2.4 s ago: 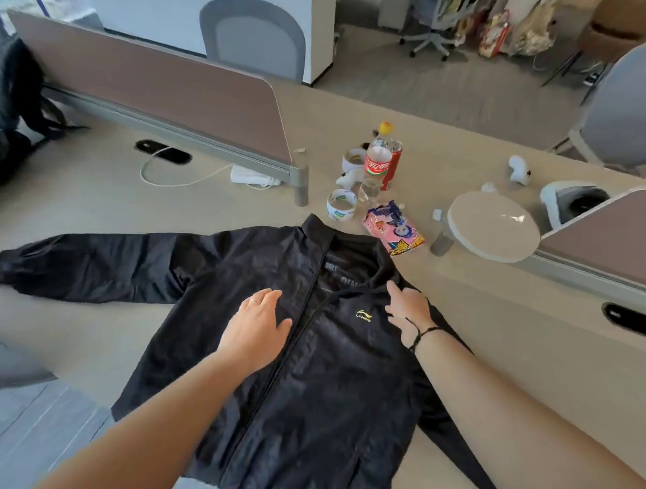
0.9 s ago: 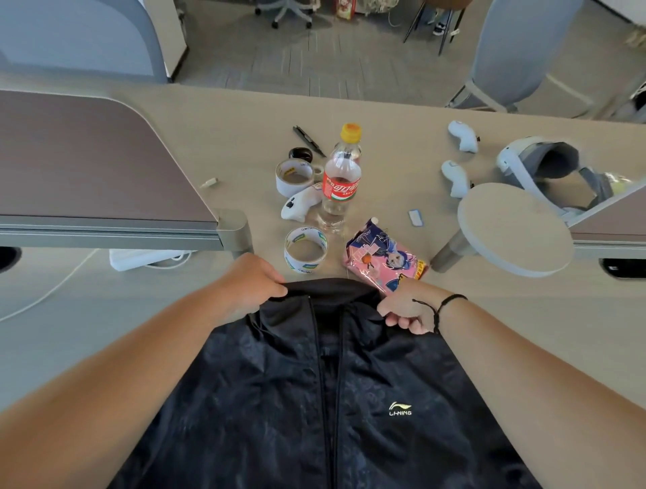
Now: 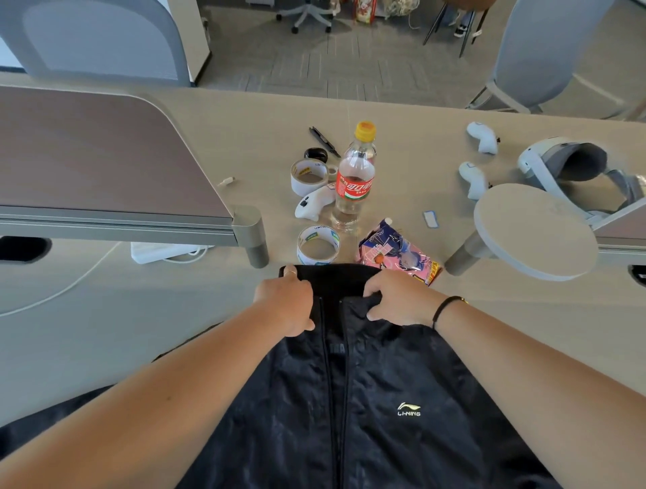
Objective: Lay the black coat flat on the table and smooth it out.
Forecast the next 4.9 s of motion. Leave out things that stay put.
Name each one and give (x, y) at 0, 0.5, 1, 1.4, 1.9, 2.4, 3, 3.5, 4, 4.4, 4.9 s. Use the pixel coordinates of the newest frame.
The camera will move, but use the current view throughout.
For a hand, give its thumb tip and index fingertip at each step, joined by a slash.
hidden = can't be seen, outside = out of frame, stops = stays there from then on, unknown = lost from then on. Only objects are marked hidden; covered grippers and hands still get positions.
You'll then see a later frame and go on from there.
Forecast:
black zip-up jacket: (338, 423) (333, 414) (333, 434) (330, 466) (332, 456) outside outside outside outside outside outside
left hand: (312, 319)/(294, 291) (306, 301)/(296, 289) (322, 328)/(307, 286) (314, 401)/(295, 357) (320, 370)/(304, 329) outside outside outside outside outside outside
right hand: (371, 314)/(373, 310) (349, 307)/(343, 269) (347, 383)/(357, 346) (347, 421)/(358, 375) (344, 458)/(363, 405) outside/(415, 484) outside outside outside outside outside

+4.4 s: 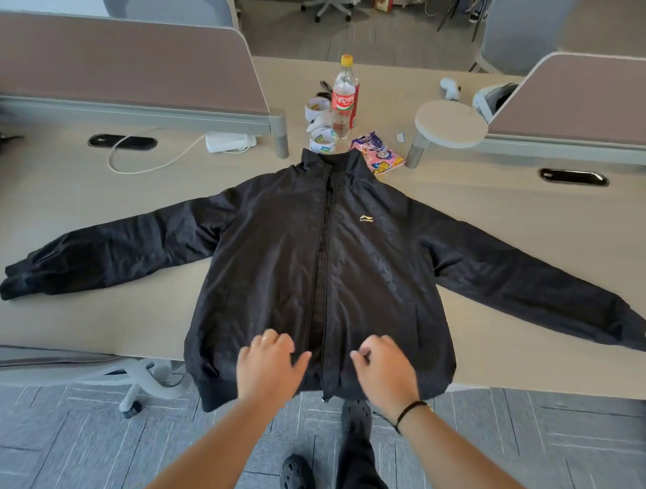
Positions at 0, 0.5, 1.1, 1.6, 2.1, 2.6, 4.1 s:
black zip-up jacket: (323, 277) (326, 274) (327, 274) (325, 275) (325, 275) (351, 256) (354, 260)
left hand: (309, 351)/(291, 348) (319, 342)/(311, 348) (324, 354)/(320, 322) (339, 358)/(335, 334) (417, 314)/(406, 276) (545, 310)/(532, 278) (574, 218)/(530, 220)
right hand: (354, 350)/(361, 357) (327, 343)/(339, 348) (342, 353)/(351, 327) (411, 369)/(421, 341) (507, 336)/(517, 311) (610, 306)/(616, 301) (564, 221)/(532, 233)

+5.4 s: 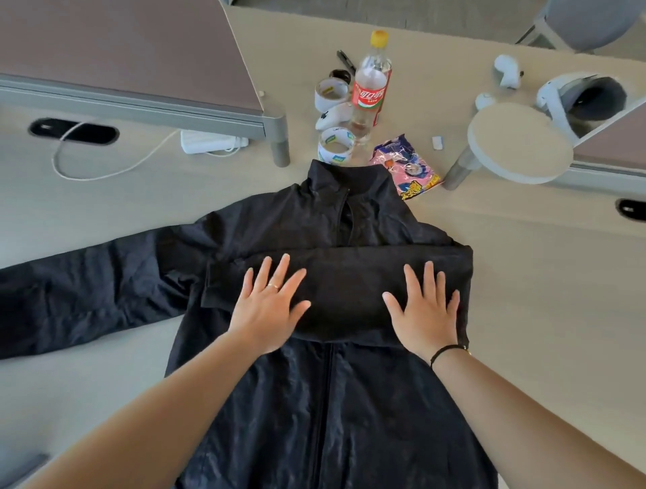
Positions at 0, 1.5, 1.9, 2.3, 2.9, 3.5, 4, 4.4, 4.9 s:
black zip-up jacket: (331, 338) (317, 271) (293, 268) (259, 275) (284, 330) (335, 334) (332, 335) (339, 333) (344, 332)
left hand: (307, 298)/(300, 264) outside outside outside (184, 321)/(176, 258) (264, 303)/(248, 259) (276, 304)/(269, 262) (236, 292)/(209, 257) (211, 311)/(210, 291)
right hand: (389, 293)/(409, 267) (31, 329)/(46, 286) outside/(36, 316) outside/(10, 257) (274, 265)/(279, 269) (437, 298)/(437, 292) (448, 307)/(448, 307) (393, 279)/(413, 256) (215, 225)/(230, 219)

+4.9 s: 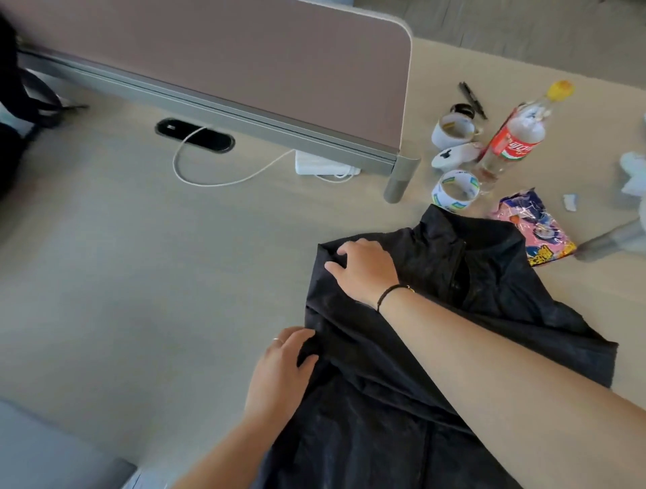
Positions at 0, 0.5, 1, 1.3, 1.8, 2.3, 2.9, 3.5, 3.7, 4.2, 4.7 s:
black zip-up jacket: (429, 393) (424, 393) (436, 391) (436, 394) (445, 402) (423, 413) (432, 365) (433, 390) (435, 411) (445, 452) (445, 465)
left hand: (312, 354)/(313, 331) (274, 364)/(289, 360) (374, 328)/(365, 284) (390, 324)/(377, 276) (406, 354)/(398, 302) (384, 390)/(373, 344) (405, 322)/(398, 281) (341, 481)/(337, 424) outside/(282, 444) outside outside
right hand: (329, 262)/(340, 254) (334, 246)/(343, 255) (505, 380)/(532, 370) (531, 379)/(553, 387) (516, 396)/(524, 369) (462, 432)/(483, 399) (470, 360)/(493, 329) outside outside outside outside

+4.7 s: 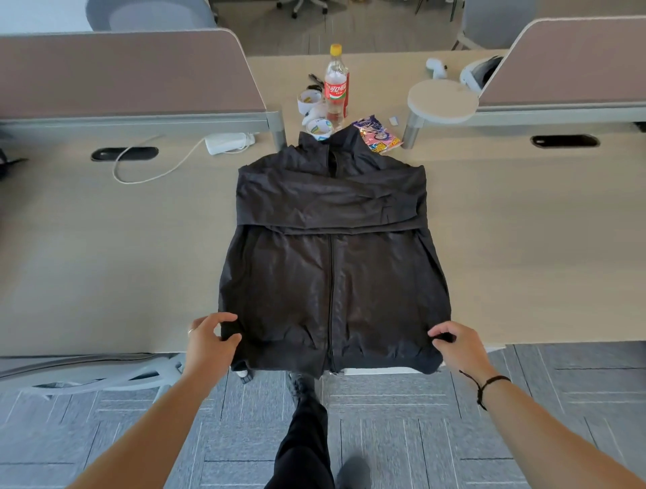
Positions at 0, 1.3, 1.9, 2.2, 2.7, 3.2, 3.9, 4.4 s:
black zip-up jacket: (333, 247) (331, 229) (331, 218) (335, 218) (336, 223) (332, 189) (329, 191) (329, 249)
left hand: (236, 334)/(237, 317) (291, 255)/(284, 249) (250, 248)/(251, 239) (298, 244)/(293, 231) (301, 259)/(298, 252) (283, 189)/(304, 186) (302, 202)/(292, 197) (301, 274)/(287, 259)
right hand: (435, 344)/(427, 336) (355, 271)/(356, 257) (426, 231)/(424, 233) (360, 246)/(367, 231) (371, 250)/(362, 247) (381, 188)/(349, 185) (352, 203)/(360, 195) (352, 279)/(362, 257)

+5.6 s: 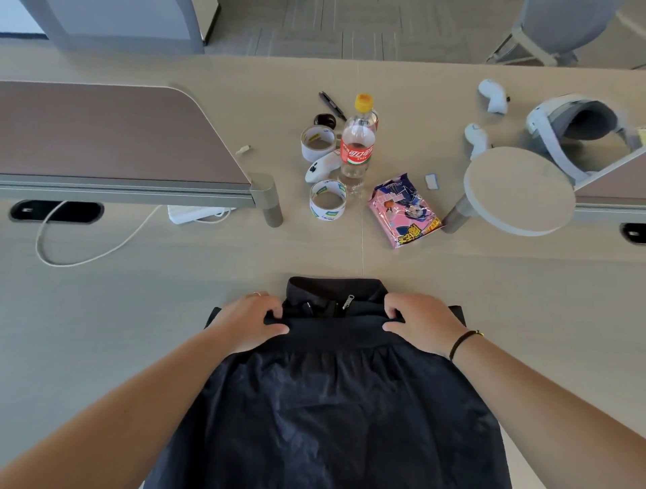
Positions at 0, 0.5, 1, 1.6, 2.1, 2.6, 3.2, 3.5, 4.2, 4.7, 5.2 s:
black zip-up jacket: (338, 398) (337, 393) (341, 387) (333, 392) (332, 398) (333, 401) (334, 388) (336, 393) (337, 395) (362, 411) (372, 419)
left hand: (287, 326)/(277, 319) (292, 323)/(291, 321) (297, 298)/(305, 281) (232, 293)/(233, 292) (308, 397)/(297, 354) (275, 397)/(252, 349) (312, 371)/(289, 319) (302, 472)/(294, 420) (255, 459)/(246, 401) (276, 394)/(272, 349) outside
right hand: (384, 322)/(397, 317) (377, 316)/(369, 301) (380, 323)/(379, 296) (452, 310)/(458, 319) (336, 405)/(347, 361) (392, 400)/(410, 365) (366, 356)/(380, 321) (353, 465)/(370, 415) (377, 464)/(405, 415) outside outside/(441, 475)

